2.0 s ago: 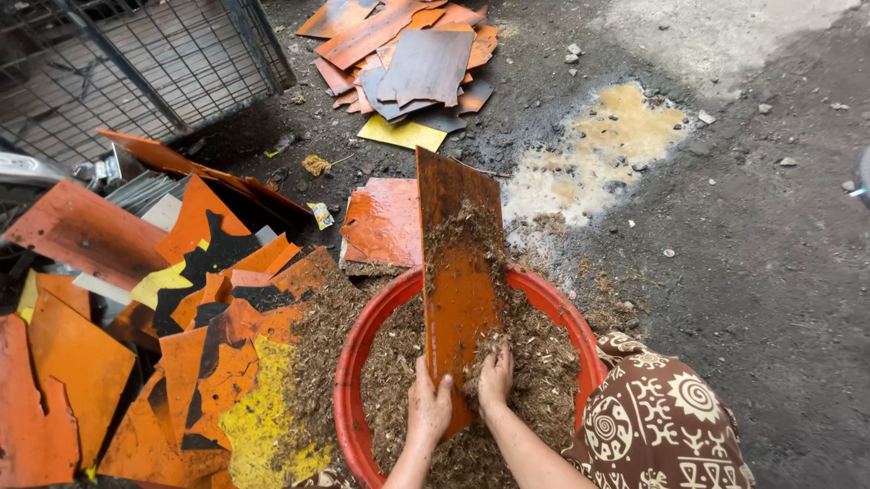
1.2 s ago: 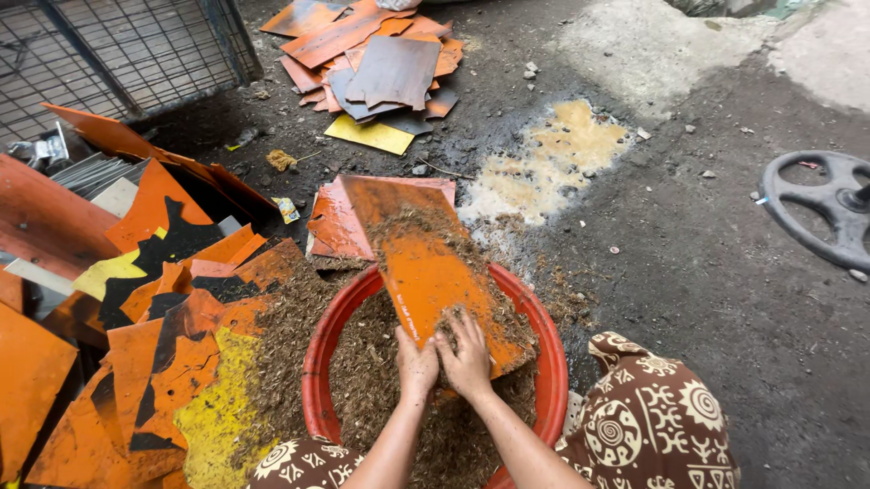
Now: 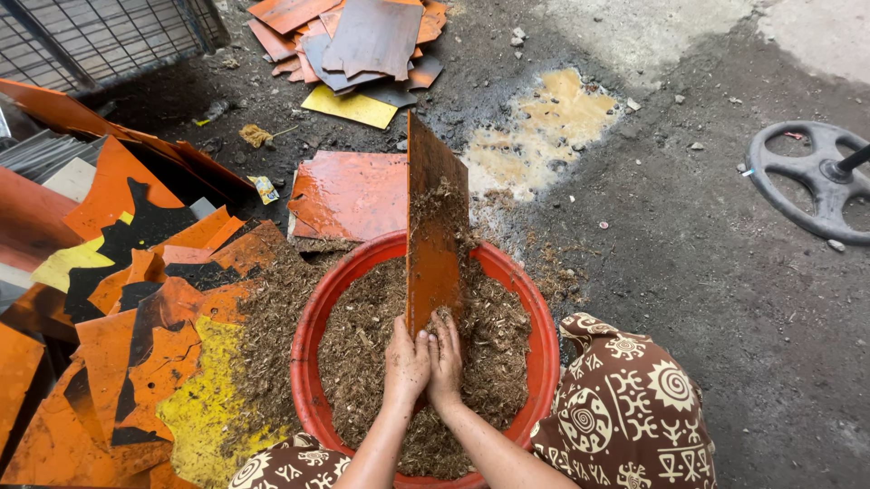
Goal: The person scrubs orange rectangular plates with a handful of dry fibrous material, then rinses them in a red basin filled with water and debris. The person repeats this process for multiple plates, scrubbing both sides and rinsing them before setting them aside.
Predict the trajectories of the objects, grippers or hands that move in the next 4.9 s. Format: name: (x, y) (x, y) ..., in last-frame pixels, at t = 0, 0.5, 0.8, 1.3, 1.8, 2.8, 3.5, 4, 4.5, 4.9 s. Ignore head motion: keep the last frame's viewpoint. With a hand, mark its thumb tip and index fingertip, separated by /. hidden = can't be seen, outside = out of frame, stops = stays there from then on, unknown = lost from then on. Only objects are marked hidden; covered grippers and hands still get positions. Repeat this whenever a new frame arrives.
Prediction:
orange rectangular plate: (436, 242) (441, 250) (437, 238) (434, 237) (432, 237) (449, 232) (432, 292) (425, 313) (424, 294) (424, 293)
handful of brown fibrous sawdust: (440, 323) (443, 328) (444, 325) (477, 324) (480, 291) (455, 336) (491, 344) (498, 308) (455, 330) (452, 331)
left hand: (423, 334)/(419, 322) (420, 333)/(416, 327) (416, 332)/(408, 327) (412, 328)/(402, 325) (416, 321)/(403, 316) (424, 317)/(419, 317) (365, 339)/(357, 336) (406, 359)/(370, 334) (428, 365)/(383, 318) (427, 367)/(383, 320)
right hand: (432, 337)/(433, 317) (433, 336)/(438, 315) (433, 334)/(438, 313) (474, 313)/(483, 299) (480, 283)/(488, 271) (445, 336)/(461, 320) (493, 333)/(510, 324) (498, 305)/(511, 290) (446, 336)/(446, 312) (447, 328)/(446, 305)

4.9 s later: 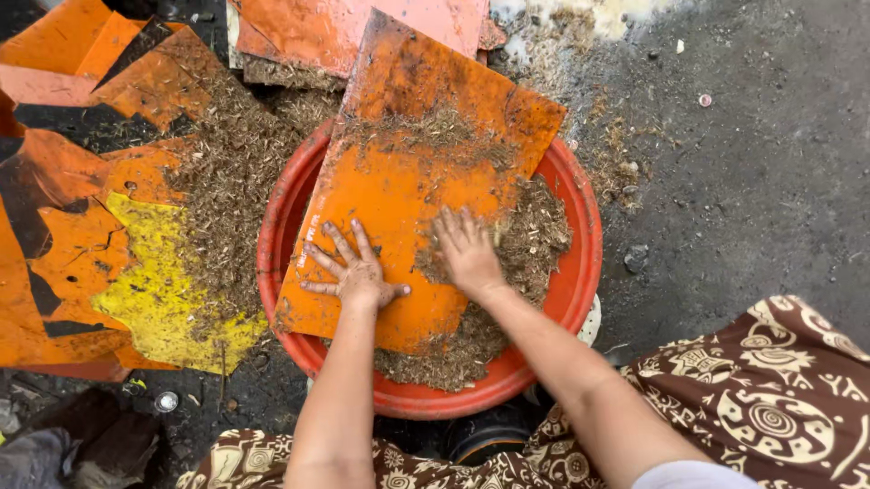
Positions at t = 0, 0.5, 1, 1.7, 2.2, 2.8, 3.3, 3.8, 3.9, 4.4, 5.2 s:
orange rectangular plate: (415, 183) (416, 192) (418, 190) (404, 192) (426, 245) (401, 249) (296, 307) (354, 305) (358, 310) (353, 288) (350, 289)
handful of brown fibrous sawdust: (449, 242) (450, 126) (464, 142) (500, 330) (491, 346) (512, 346) (532, 336) (484, 308) (465, 300) (374, 210) (481, 230)
left hand: (413, 291)/(352, 220) (413, 293)/(354, 223) (416, 294)/(356, 225) (425, 336)/(393, 292) (420, 358)/(410, 332) (363, 367)/(352, 365) (175, 411)/(147, 405) (379, 368)/(334, 304) (396, 383)/(352, 305) (399, 373)/(356, 294) (399, 368)/(355, 292)
right hand: (442, 238)/(444, 203) (434, 131)/(444, 96) (463, 171)/(439, 135) (467, 367)/(490, 308) (484, 352)/(493, 316) (500, 347)/(504, 319) (515, 337)/(536, 305) (475, 324)/(491, 285) (456, 314)/(472, 269) (368, 231)/(363, 199) (474, 220)/(485, 189)

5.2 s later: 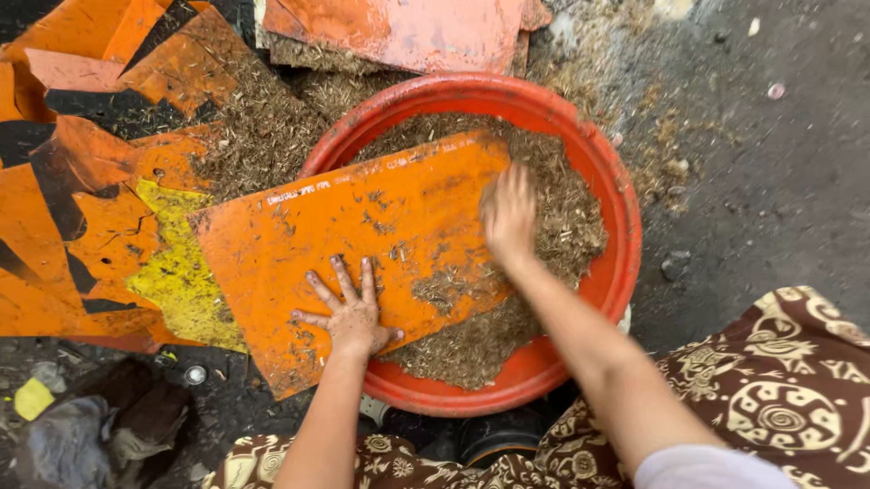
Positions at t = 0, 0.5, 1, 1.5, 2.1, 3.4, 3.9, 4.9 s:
handful of brown fibrous sawdust: (499, 201) (493, 153) (415, 217) (439, 259) (424, 247) (442, 286) (484, 272) (474, 282)
right hand: (492, 190)/(506, 157) (480, 160)/(486, 125) (404, 236)/(408, 199) (432, 280)/(432, 264) (410, 267)/(417, 230) (423, 307)/(434, 265) (452, 277)/(485, 250) (459, 301)/(486, 255)

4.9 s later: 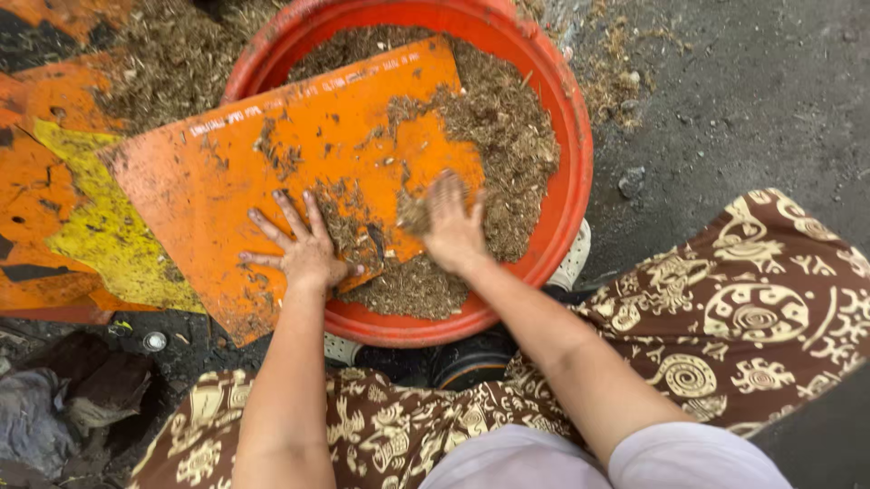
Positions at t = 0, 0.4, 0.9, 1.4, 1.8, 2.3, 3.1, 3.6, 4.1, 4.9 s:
orange rectangular plate: (302, 179) (300, 183) (309, 209) (302, 196) (307, 187) (309, 184) (307, 201) (315, 192) (310, 188) (313, 180)
handful of brown fibrous sawdust: (424, 211) (498, 208) (414, 253) (527, 199) (523, 174) (505, 218) (517, 217) (484, 241) (477, 242) (474, 251)
left hand: (369, 270)/(307, 194) (366, 273)/(307, 192) (359, 256)/(313, 202) (365, 288)/(298, 216) (365, 286)/(300, 216) (369, 286)/(305, 216) (368, 293)/(304, 221) (368, 287)/(306, 216) (369, 283)/(305, 213) (371, 278)/(305, 208)
right hand: (410, 231)/(435, 182) (464, 251)/(509, 202) (428, 257)/(451, 221) (521, 197)/(531, 185) (509, 214)/(526, 149) (489, 243)/(521, 214) (494, 237)/(524, 197) (456, 254)/(504, 219) (461, 248)/(493, 228) (472, 238)/(483, 231)

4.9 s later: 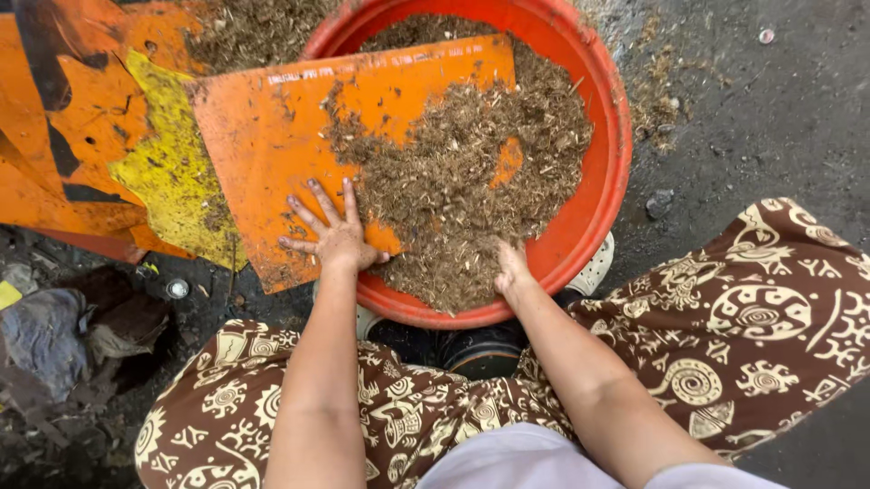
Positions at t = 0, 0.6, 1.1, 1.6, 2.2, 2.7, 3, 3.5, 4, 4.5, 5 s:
orange rectangular plate: (357, 156) (356, 166) (368, 161) (357, 159) (352, 167) (352, 170) (350, 158) (350, 165) (346, 166) (361, 173) (364, 173)
handful of brown fibrous sawdust: (492, 255) (507, 201) (438, 199) (418, 175) (491, 200) (488, 223) (515, 173) (526, 187) (502, 189) (486, 122) (491, 106)
left hand: (394, 258)/(345, 181) (392, 261)/(345, 184) (378, 252)/(342, 192) (391, 260)/(341, 203) (378, 259)/(345, 204) (381, 259)/(350, 207) (375, 263)/(345, 207) (388, 266)/(346, 211) (396, 267)/(348, 211) (387, 267)/(348, 212) (387, 266)/(352, 213)
right hand: (493, 241)/(503, 238) (517, 177)/(539, 154) (413, 224)/(422, 173) (403, 212)/(411, 154) (475, 212)/(477, 180) (458, 227)/(498, 191) (502, 164)/(533, 171) (503, 171)/(532, 179) (493, 181)/(517, 184) (483, 118)/(507, 120) (488, 105)/(511, 101)

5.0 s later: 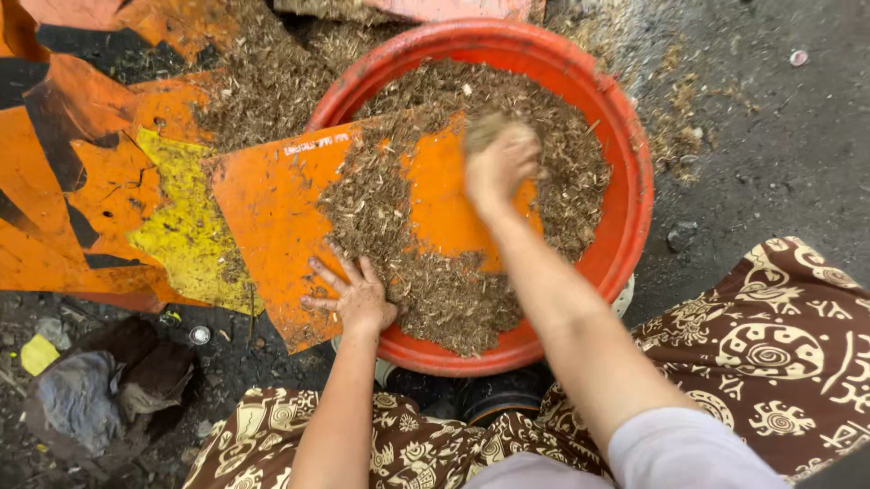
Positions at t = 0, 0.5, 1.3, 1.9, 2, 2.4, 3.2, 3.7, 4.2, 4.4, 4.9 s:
handful of brown fibrous sawdust: (496, 140) (465, 167) (539, 224) (547, 243) (506, 228) (543, 198) (495, 199) (511, 149) (501, 214) (461, 179) (482, 123)
right hand: (494, 141)/(518, 133) (468, 183)/(477, 153) (526, 231)/(550, 215) (538, 236)/(557, 228) (510, 224)/(523, 221) (515, 205)/(550, 186) (475, 191)/(508, 172) (495, 152)/(523, 130) (490, 211)/(487, 195) (463, 195)/(471, 170) (468, 140)/(487, 125)

